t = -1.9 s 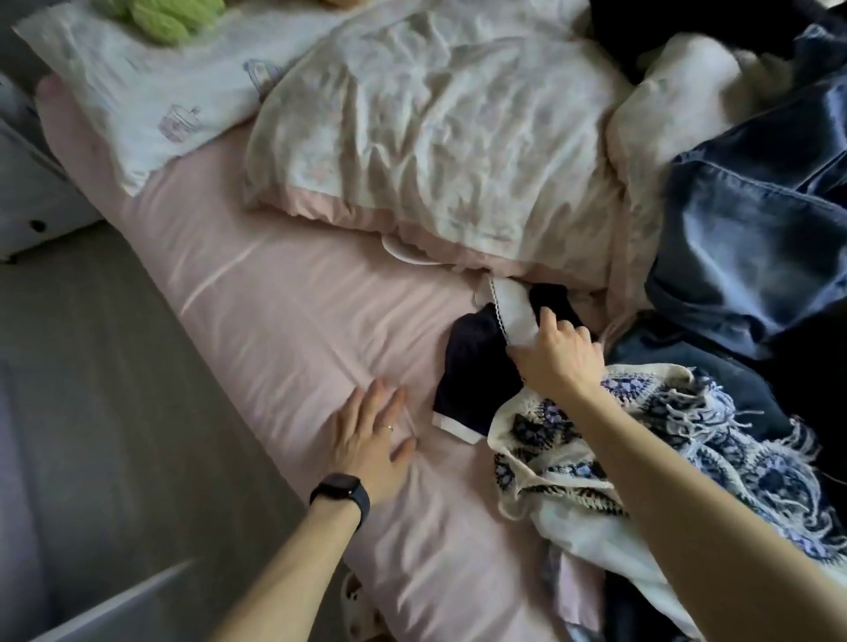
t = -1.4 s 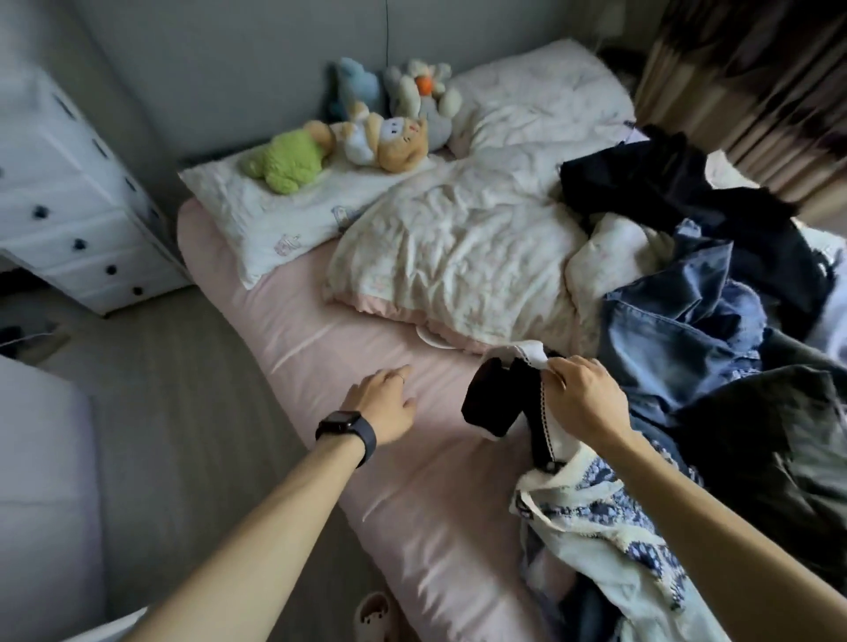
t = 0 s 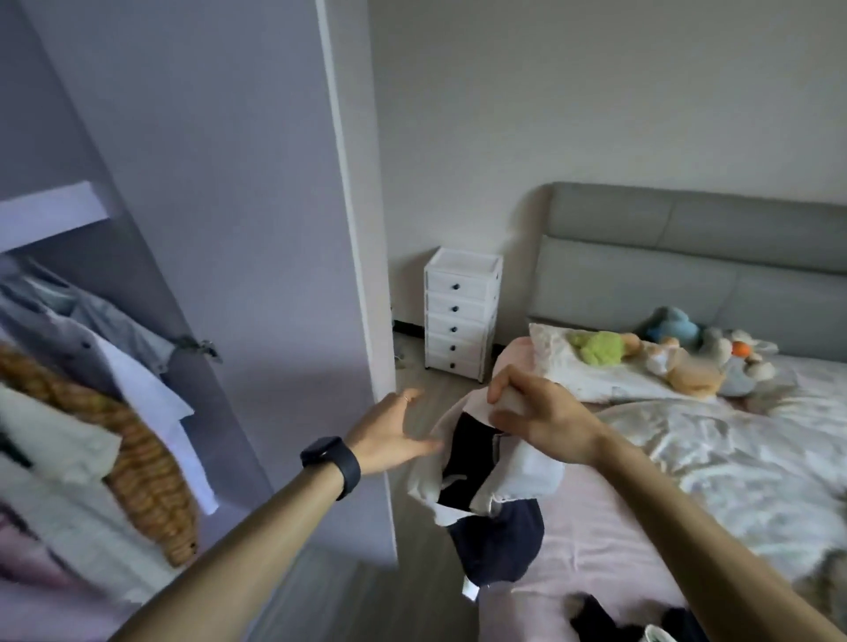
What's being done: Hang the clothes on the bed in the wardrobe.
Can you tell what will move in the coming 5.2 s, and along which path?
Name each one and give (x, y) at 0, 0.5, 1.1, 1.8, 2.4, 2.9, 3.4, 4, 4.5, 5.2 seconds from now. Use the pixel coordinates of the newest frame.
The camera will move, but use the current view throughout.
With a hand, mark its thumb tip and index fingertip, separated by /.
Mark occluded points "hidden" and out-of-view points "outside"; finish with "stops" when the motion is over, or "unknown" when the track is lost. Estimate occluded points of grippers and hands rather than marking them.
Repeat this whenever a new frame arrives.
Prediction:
navy top with white collar: (487, 487) (308, 573) (178, 514) (92, 578) (31, 604) outside outside outside outside outside
left hand: (442, 443)/(425, 398) (219, 490)/(191, 499) (103, 496)/(102, 467) outside outside outside outside outside outside outside
right hand: (491, 418)/(489, 398) (399, 437)/(405, 421) (243, 387)/(248, 382) (153, 422)/(146, 439) (84, 431)/(83, 448) (67, 598)/(11, 557) outside (4, 445)/outside outside outside

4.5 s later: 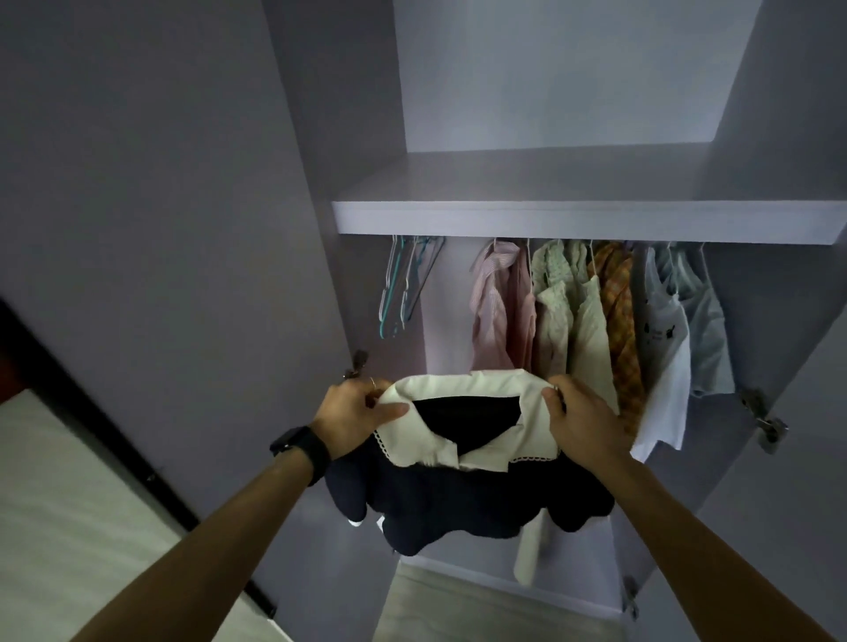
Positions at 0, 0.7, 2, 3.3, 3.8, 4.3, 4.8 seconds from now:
navy top with white collar: (463, 466) (392, 462) (319, 425) (441, 556) (414, 514) (443, 465) (424, 432)
blue wire hanger: (423, 278) (423, 278) (417, 282) (495, 464) (527, 406) (501, 324) (473, 361)
left hand: (403, 407)/(401, 401) (318, 367)/(312, 361) (291, 343)/(292, 323) (428, 442)/(440, 427) (432, 426)/(425, 405) (419, 323)/(425, 323) (311, 296)/(310, 303)
right hand: (547, 389)/(544, 389) (458, 373)/(452, 362) (422, 279)/(423, 290) (533, 459)/(518, 476) (582, 366)/(575, 399) (555, 333)/(557, 344) (507, 351)/(511, 379)

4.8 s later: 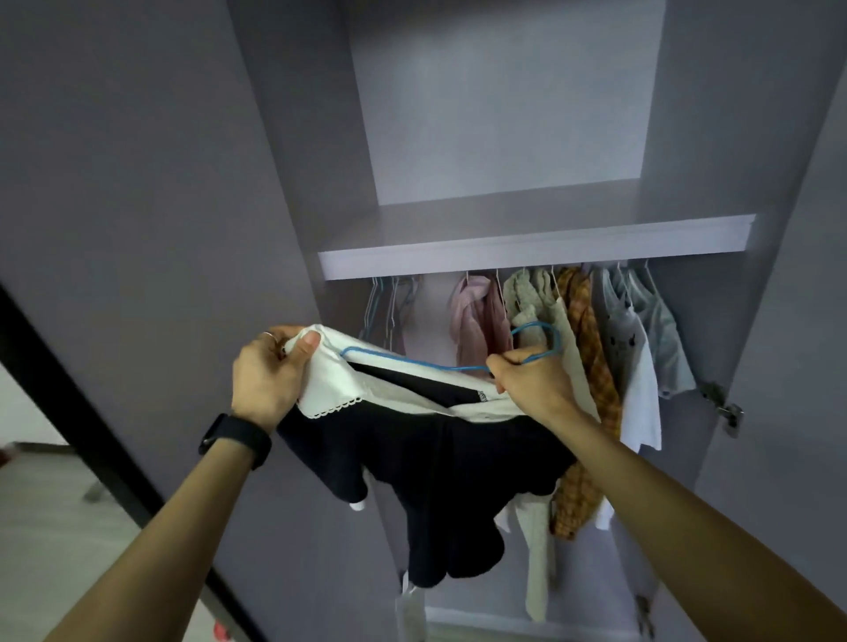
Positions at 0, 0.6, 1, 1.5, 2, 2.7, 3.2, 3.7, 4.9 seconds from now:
navy top with white collar: (426, 443) (473, 476) (471, 482) (446, 505) (453, 509) (427, 487) (425, 506) (468, 499) (481, 454)
blue wire hanger: (463, 373) (461, 373) (451, 396) (419, 421) (434, 424) (395, 413) (396, 421) (449, 419) (458, 352)
left hand: (315, 330)/(313, 337) (422, 396)/(411, 401) (430, 388)/(432, 373) (429, 392)/(428, 391) (431, 399)/(429, 401) (402, 380)/(399, 384) (383, 390)/(395, 388) (455, 397)/(455, 399) (405, 370)/(397, 345)
right hand: (492, 363)/(498, 388) (452, 325)/(487, 352) (455, 353)/(461, 373) (492, 404)/(511, 432) (510, 403)/(510, 405) (522, 418)/(517, 401) (570, 449)/(546, 429) (489, 401)/(496, 418) (467, 399)/(479, 405)

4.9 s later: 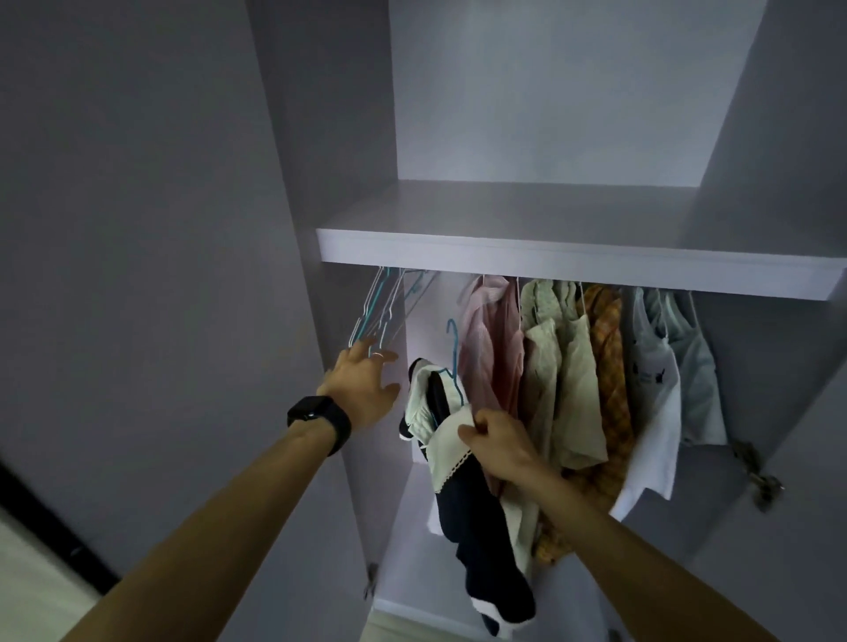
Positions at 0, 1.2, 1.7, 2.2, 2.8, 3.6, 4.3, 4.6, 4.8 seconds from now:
navy top with white collar: (466, 496) (416, 359) (430, 360) (421, 349) (441, 365) stops
blue wire hanger: (455, 384) (413, 303) (413, 292) hidden hidden hidden hidden hidden hidden
left hand: (393, 382)/(390, 350) (381, 264)/(373, 230) (383, 262)/(375, 229) (389, 280)/(374, 228) (551, 595)/(573, 544) unknown
right hand: (460, 424)/(473, 436) (430, 295)/(430, 304) (439, 336)/(448, 325) (433, 345)/(443, 338) outside unknown

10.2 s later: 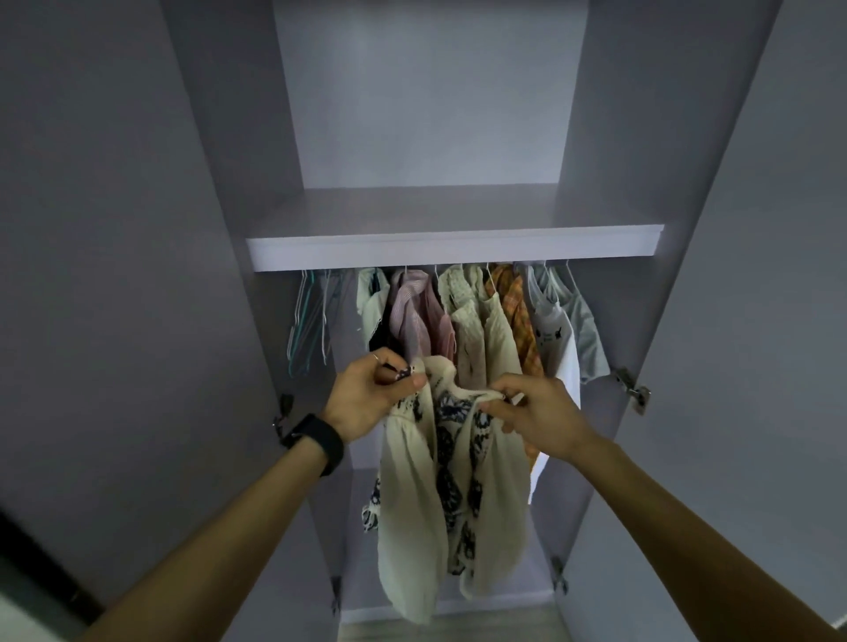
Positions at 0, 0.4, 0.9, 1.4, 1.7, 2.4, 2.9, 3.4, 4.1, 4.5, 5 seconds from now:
cream cardigan with blue crochet flowers: (447, 483) (425, 503) (404, 474) (323, 433) (276, 434) (270, 438) (280, 455) (360, 519) (479, 601) (481, 543) (477, 519)
white wire hanger: (327, 318) (327, 318) (327, 318) (327, 318) (327, 318) (315, 303) (359, 342) (408, 419) (509, 457) (509, 455) (560, 433)
left hand: (423, 378)/(406, 380) (424, 419)/(424, 403) (373, 386)/(367, 388) (254, 363)/(245, 366) (234, 357)/(217, 351) (249, 362)/(243, 323) (228, 367)/(218, 370) (362, 445)/(367, 427) (456, 490)/(466, 477) (468, 447)/(467, 447) (414, 447)/(404, 452)
right hand: (478, 406)/(485, 408) (424, 405)/(422, 396) (408, 390)/(404, 383) (346, 344)/(352, 336) (316, 326)/(335, 329) (316, 319)/(322, 324) (375, 366)/(371, 374) (468, 452)/(463, 468) (538, 415)/(545, 434) (478, 460)/(493, 472) (519, 418)/(534, 422)

